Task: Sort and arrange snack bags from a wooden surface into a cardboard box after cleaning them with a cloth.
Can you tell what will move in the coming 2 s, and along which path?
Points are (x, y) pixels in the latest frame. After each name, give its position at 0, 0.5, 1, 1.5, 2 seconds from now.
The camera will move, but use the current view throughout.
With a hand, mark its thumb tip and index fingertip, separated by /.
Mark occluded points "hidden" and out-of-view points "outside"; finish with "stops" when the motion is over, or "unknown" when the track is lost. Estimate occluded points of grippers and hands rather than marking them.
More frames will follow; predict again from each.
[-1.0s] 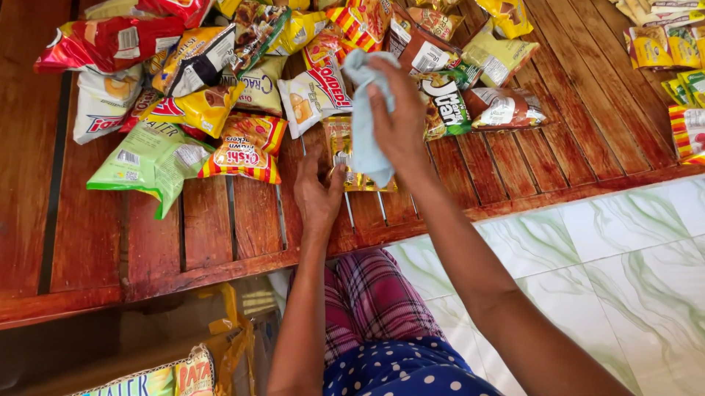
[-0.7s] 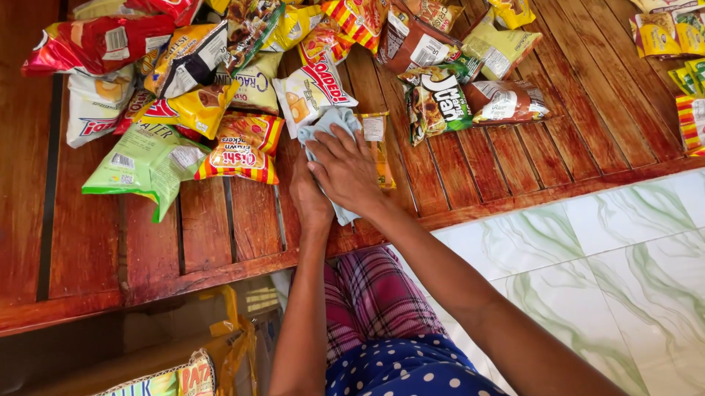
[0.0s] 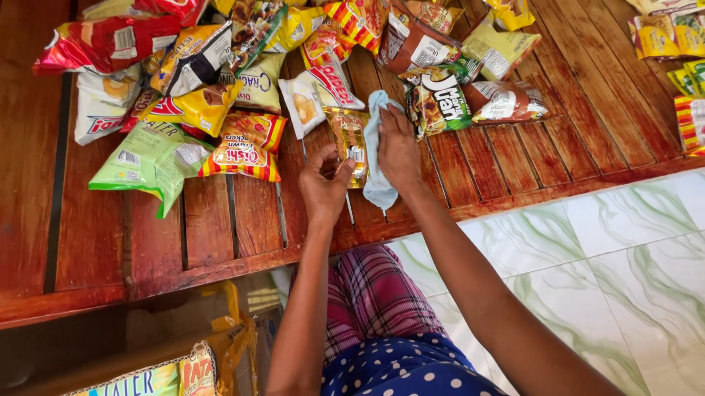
light blue cloth: (378, 154) (368, 171) (397, 146) (375, 131) (361, 160)
shiny gold snack bag: (351, 146) (362, 133) (347, 122) (371, 180) (379, 167)
left hand: (352, 162)/(337, 146) (358, 169)/(365, 152) (347, 170)/(350, 156) (352, 169)/(328, 140) (357, 184)/(333, 154)
right hand: (381, 127)/(382, 109) (404, 121)/(396, 111) (404, 140)/(411, 118) (390, 128)/(374, 106) (356, 151)/(350, 138)

